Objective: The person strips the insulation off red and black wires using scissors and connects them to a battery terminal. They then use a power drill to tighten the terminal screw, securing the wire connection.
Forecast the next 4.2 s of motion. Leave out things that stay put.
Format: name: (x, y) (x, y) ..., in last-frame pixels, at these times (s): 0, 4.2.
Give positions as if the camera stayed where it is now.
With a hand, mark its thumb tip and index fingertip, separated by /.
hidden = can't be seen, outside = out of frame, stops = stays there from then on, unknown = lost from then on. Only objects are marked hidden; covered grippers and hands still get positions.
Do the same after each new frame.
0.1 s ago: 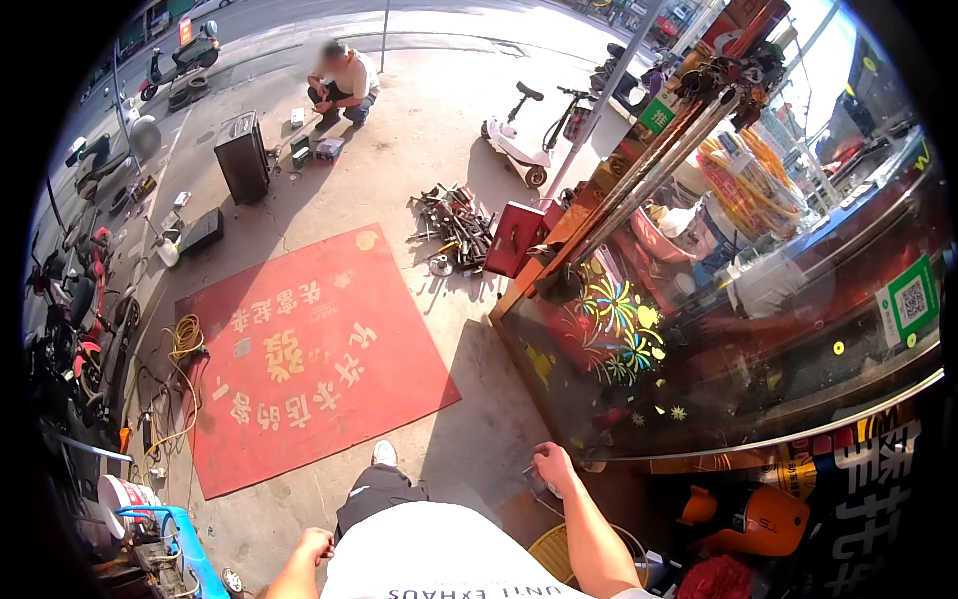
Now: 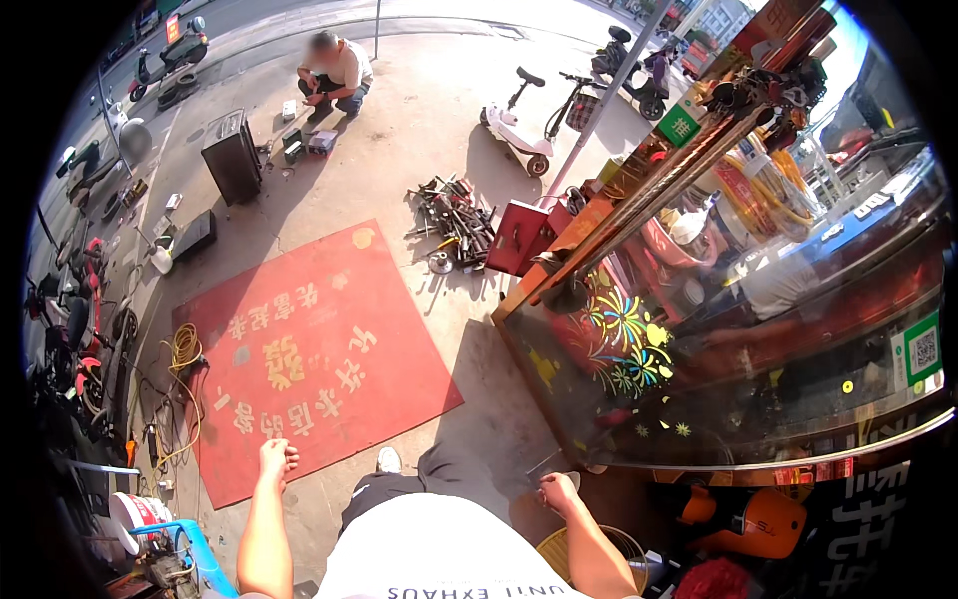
left hand: (283, 440)/(287, 441) (420, 155)/(415, 159)
right hand: (541, 484)/(538, 482) (771, 157)/(761, 152)

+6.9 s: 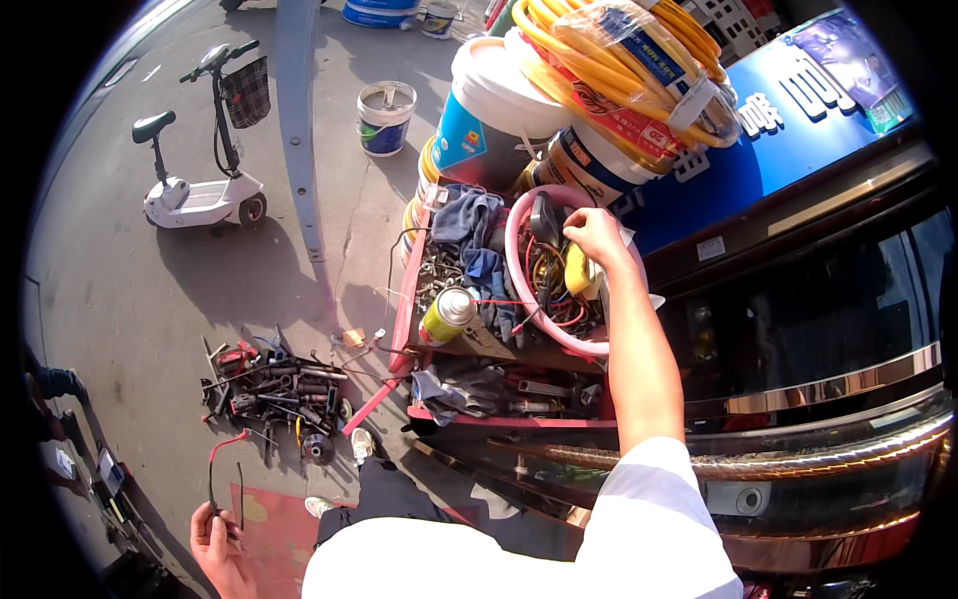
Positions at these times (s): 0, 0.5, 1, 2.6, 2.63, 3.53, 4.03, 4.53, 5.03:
red wire: (210, 472) (207, 490) (202, 471) (216, 477) (216, 477) (190, 464) (172, 483) (190, 557) (251, 551)
black cable sheath: (214, 505) (214, 519) (206, 502) (216, 517) (216, 516) (229, 529) (204, 465) (281, 425) (229, 489)
long black and red cable: hidden (605, 245) (667, 268) (657, 322) stops
left hand: (213, 516)/(208, 500) (213, 528)/(208, 512) (206, 512)/(201, 495) (224, 532)/(229, 522) (224, 533)/(229, 523) (206, 499)/(219, 481) (178, 494)/(198, 502) (189, 565)/(201, 571) (249, 571)/(257, 574)
right hand: (569, 233)/(572, 225) (619, 215)/(613, 228) (743, 197)/(727, 205) (202, 434)/(198, 456) (201, 430)/(198, 452) (230, 426)/(225, 449) (251, 527)/(238, 500) (280, 450)/(295, 453) (255, 537)/(244, 523)

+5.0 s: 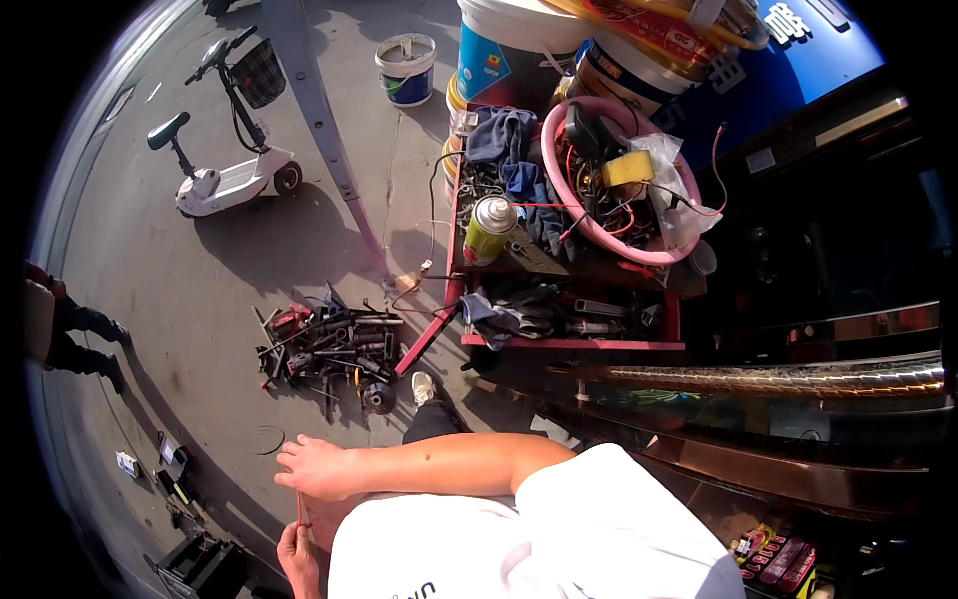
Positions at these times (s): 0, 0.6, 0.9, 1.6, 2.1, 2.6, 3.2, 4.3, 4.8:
red wire: (301, 506) (287, 534) (264, 548) (195, 563) (164, 550) (163, 540) (155, 546) (148, 549) (157, 582)
left hand: (301, 528)/(310, 530) (272, 585)/(271, 588) (282, 590)/(270, 580) (199, 570)/(197, 568) (175, 564)/(175, 562) (181, 553)/(180, 551) (170, 562)/(165, 557) (156, 557)/(153, 554) (152, 574)/(147, 572)
right hand: (303, 489)/(292, 477) (317, 482)/(325, 477) (283, 519)/(290, 517) (200, 560)/(196, 557) (164, 553)/(168, 550) (185, 554)/(185, 550) (170, 557)/(176, 560) (150, 552)/(156, 550) (148, 566)/(151, 567)

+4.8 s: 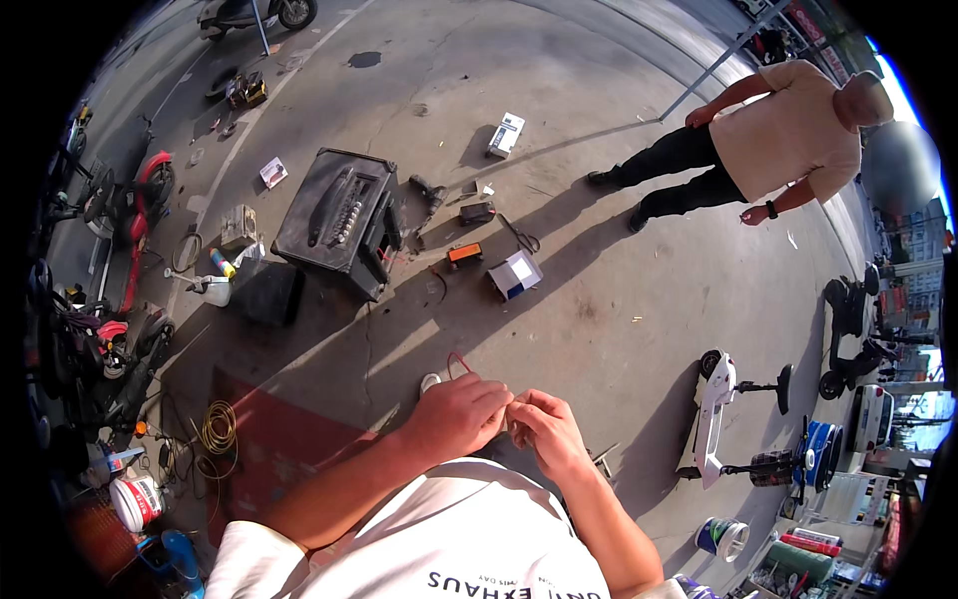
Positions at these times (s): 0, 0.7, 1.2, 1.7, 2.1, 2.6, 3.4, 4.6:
red wire: (455, 362) (470, 301) hidden hidden hidden (484, 279) (468, 311) (453, 296)
left hand: (498, 410)/(506, 400) (460, 311)/(459, 302) (485, 249)/(479, 250) (455, 221)/(462, 222) (444, 222)/(445, 218) (473, 256)/(475, 252) (437, 376)/(434, 376) (415, 470)/(417, 466)
right hand: (515, 406)/(511, 415) (466, 305)/(469, 318) (486, 234)/(484, 248) (472, 213)/(477, 222) (462, 214)/(463, 225) (480, 276)/(479, 274) (485, 316)/(488, 315) (544, 544)/(544, 545)

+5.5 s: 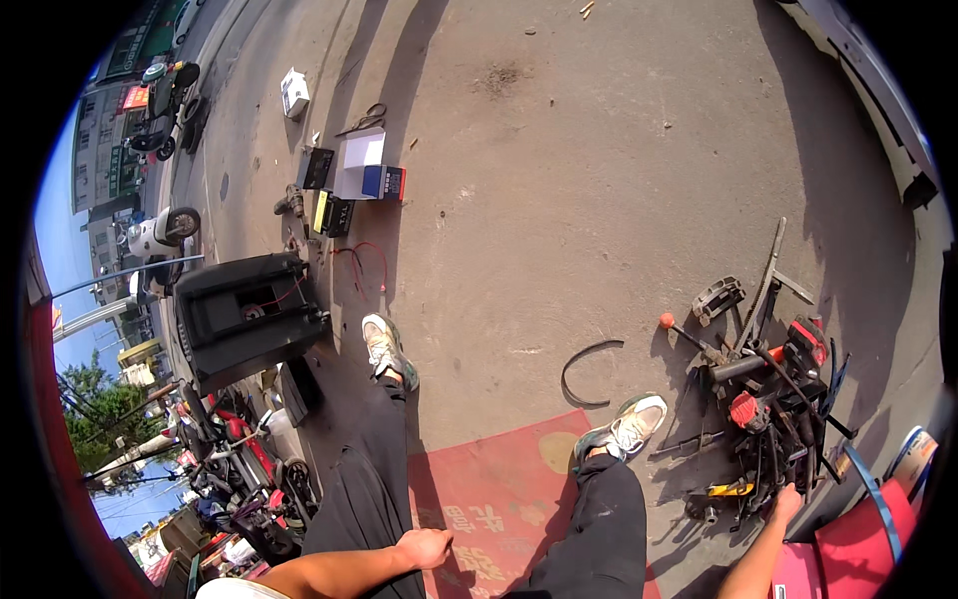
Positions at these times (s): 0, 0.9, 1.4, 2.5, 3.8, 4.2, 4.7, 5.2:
black wire with red terminal cap: (355, 262) (355, 262) (355, 262) (355, 262) (355, 262) (355, 262) (341, 254) (282, 247)
large scissors: (365, 120) (365, 120) (365, 120) (383, 114) (371, 183) (376, 160) (370, 178) (317, 206)
open blue and white cardboard box: (368, 166) (368, 166) (371, 160) (363, 141) stops
roll of black electrical tape: hidden (362, 236) (386, 206) stops
left hand: (448, 551)/(445, 546) (325, 280)/(326, 279) (340, 236)/(343, 236) (338, 244)/(343, 240) (362, 255)/(359, 253) (370, 269)/(368, 269) (348, 254)/(351, 258) (285, 245)/(290, 242)
right hand: (790, 476)/(785, 490) (355, 240)/(361, 236) (367, 200)/(373, 194) (383, 112)/(382, 99) (364, 208)/(365, 197) (370, 182)/(374, 167) (363, 201)/(366, 187) (308, 234)/(310, 223)

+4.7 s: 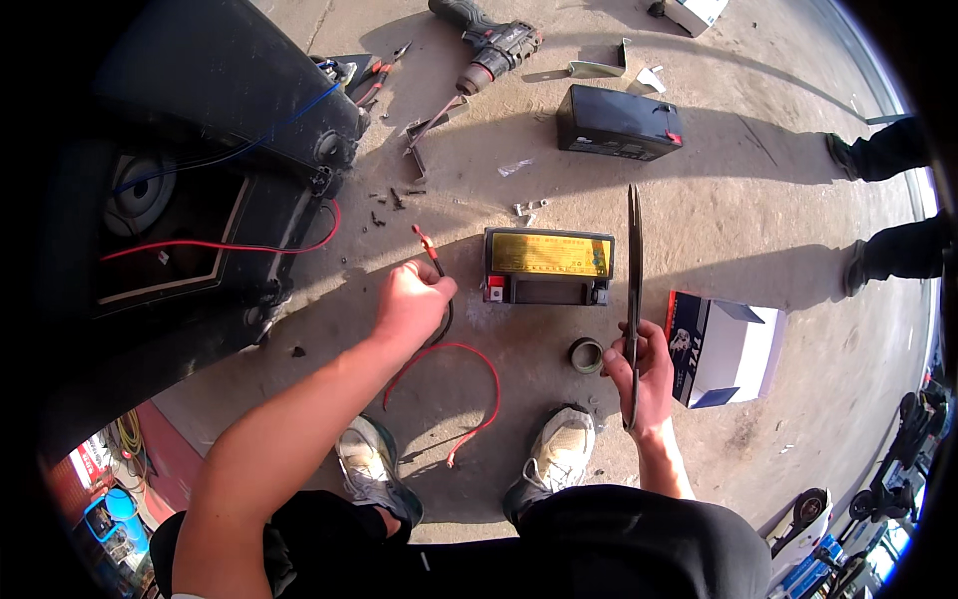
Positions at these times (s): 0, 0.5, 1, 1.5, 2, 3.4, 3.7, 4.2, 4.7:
black wire with red terminal cap: (443, 279) hidden (560, 316) (573, 401) (573, 382) (770, 200) (703, 204) (721, 177) (768, 143)
large scissors: (633, 311) (603, 272) (623, 280) (574, 304) (574, 303) (532, 316) (538, 308) (540, 300) (606, 273)
left hand: (445, 282)/(438, 284) (453, 239)/(453, 214) (454, 307)/(436, 286) (518, 408)/(508, 396) (520, 395)/(507, 389) (495, 249)/(498, 248) (507, 258)/(507, 257) (506, 239)/(513, 237) (506, 233)/(508, 231)
right hand: (605, 354)/(624, 325) (554, 376)/(563, 313) (557, 360)/(583, 311) (534, 391)/(556, 347) (537, 382)/(557, 340) (515, 391)/(534, 328) (513, 379)/(531, 325) (535, 356)/(536, 325) (578, 311)/(570, 299)

